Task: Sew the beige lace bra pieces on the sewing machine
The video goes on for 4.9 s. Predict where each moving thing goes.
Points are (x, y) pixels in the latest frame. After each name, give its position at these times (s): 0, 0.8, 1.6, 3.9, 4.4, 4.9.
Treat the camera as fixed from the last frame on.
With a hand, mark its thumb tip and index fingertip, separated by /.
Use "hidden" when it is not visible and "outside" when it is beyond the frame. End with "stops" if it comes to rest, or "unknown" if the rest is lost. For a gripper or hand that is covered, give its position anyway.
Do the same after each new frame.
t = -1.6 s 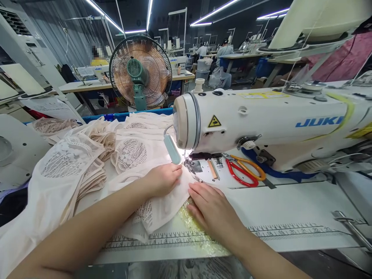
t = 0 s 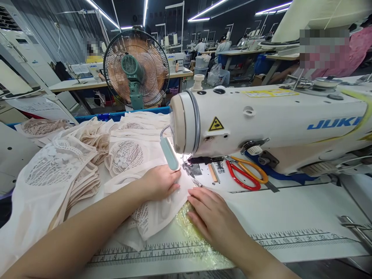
beige lace bra piece: (152, 203) (152, 192) (136, 182) (132, 155) stops
beige lace bra piece: hidden hidden hidden outside outside (143, 202)
left hand: (177, 185)/(177, 178) (175, 178)/(176, 172) (175, 197)/(187, 189) outside outside (107, 186)/(107, 174)
right hand: (193, 209)/(186, 201) (191, 207)/(185, 192) (193, 208)/(184, 194) (232, 265)/(229, 260) outside (183, 193)/(178, 197)

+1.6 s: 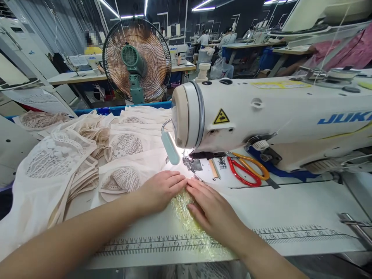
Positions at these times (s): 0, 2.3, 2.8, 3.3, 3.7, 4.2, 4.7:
beige lace bra piece: (137, 177) (133, 148) stops
beige lace bra piece: hidden outside hidden (140, 208) (137, 213) (138, 206) (139, 203)
left hand: (175, 192)/(188, 184) outside outside (107, 179)/(107, 168) (170, 192)/(177, 189) (185, 201)/(181, 183) (188, 195)/(174, 189)
right hand: (193, 203)/(185, 189) (229, 258)/(227, 253) outside (184, 188)/(178, 192) (182, 189)/(183, 194) (204, 227)/(194, 217) (206, 226)/(196, 212)

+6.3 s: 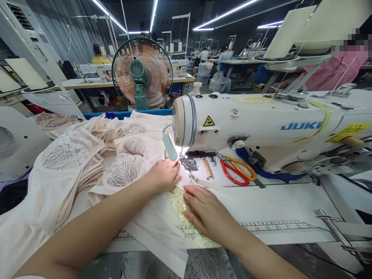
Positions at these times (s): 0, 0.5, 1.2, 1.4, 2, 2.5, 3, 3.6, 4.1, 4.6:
beige lace bra piece: (142, 186) (144, 185) (143, 182) (142, 182) (140, 181) (141, 178) (140, 176) (140, 186) (141, 201) (144, 196)
left hand: (180, 176)/(178, 167) (179, 194)/(190, 187) (179, 186)/(184, 186) (177, 184)/(180, 184) (173, 186)/(183, 183) (174, 180)/(182, 178) (170, 170)/(176, 169) (141, 180)/(148, 171) (114, 178)/(119, 165) (132, 159)/(133, 158)
right hand: (188, 210)/(183, 199) (193, 207)/(185, 201) (198, 203)/(190, 200) (198, 202)/(190, 199) (199, 202)/(191, 200) (199, 202)/(191, 201) (198, 201)/(191, 201) (164, 247)/(160, 237) (215, 228)/(199, 225) (197, 183)/(193, 184)

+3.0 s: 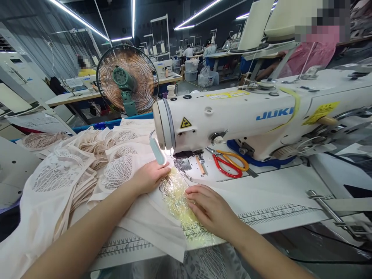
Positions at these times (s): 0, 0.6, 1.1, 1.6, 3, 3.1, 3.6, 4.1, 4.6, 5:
beige lace bra piece: (134, 184) (135, 196) (133, 211) (139, 204) (137, 195) (137, 195) (137, 192) (138, 190) (131, 183) (131, 181)
left hand: (164, 173)/(170, 172) (136, 188)/(143, 178) (105, 192)/(111, 178) (123, 170)/(125, 168) (172, 188)/(174, 175) (172, 189)/(174, 176) (173, 187)/(173, 175) (172, 186)/(172, 173) (173, 186)/(177, 184) (169, 187)/(178, 182)
right hand: (192, 202)/(185, 202) (165, 254)/(159, 244) (204, 229)/(189, 228) (190, 183)/(187, 185) (183, 204)/(177, 196) (184, 203)/(177, 198) (186, 199)/(178, 198) (187, 198)/(179, 197) (186, 197)/(178, 190) (185, 200)/(177, 189)

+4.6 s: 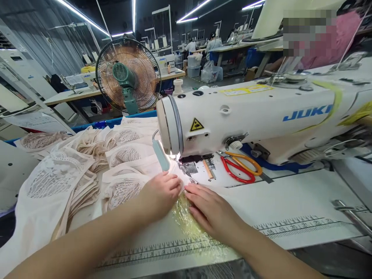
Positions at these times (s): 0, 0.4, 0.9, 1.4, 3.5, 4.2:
beige lace bra piece: (133, 190) (132, 188) (128, 181) (130, 181) (128, 156) (128, 156)
beige lace bra piece: hidden hidden hidden hidden outside (138, 216)
left hand: (178, 193)/(182, 191) (174, 193)/(183, 188) (170, 174)/(177, 174) (156, 190)/(152, 196) outside (155, 207)/(161, 201)
right hand: (193, 206)/(184, 197) (192, 209)/(183, 196) (191, 209)/(183, 196) (194, 216)/(184, 205) outside/(237, 256) (179, 193)/(175, 196)

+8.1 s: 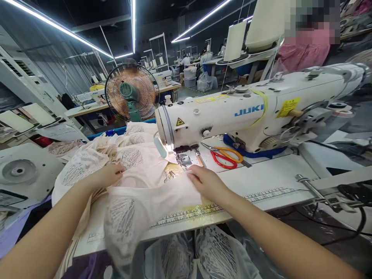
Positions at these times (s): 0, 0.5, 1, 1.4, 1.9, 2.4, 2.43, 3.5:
beige lace bra piece: (145, 201) (152, 196) (144, 193) (146, 196) (146, 194) (149, 192) (149, 192) (146, 185)
left hand: (125, 172)/(123, 177) (170, 161)/(169, 161) (174, 176)/(176, 174) (176, 183)/(176, 171) (178, 183)/(179, 173) (179, 178)/(179, 168) (179, 178)/(179, 168) (177, 177)/(177, 174)
right hand: (191, 174)/(189, 176) (171, 195)/(167, 188) (168, 197)/(161, 196) (190, 199)/(183, 188) (189, 200)/(183, 190) (189, 194)/(183, 183) stops

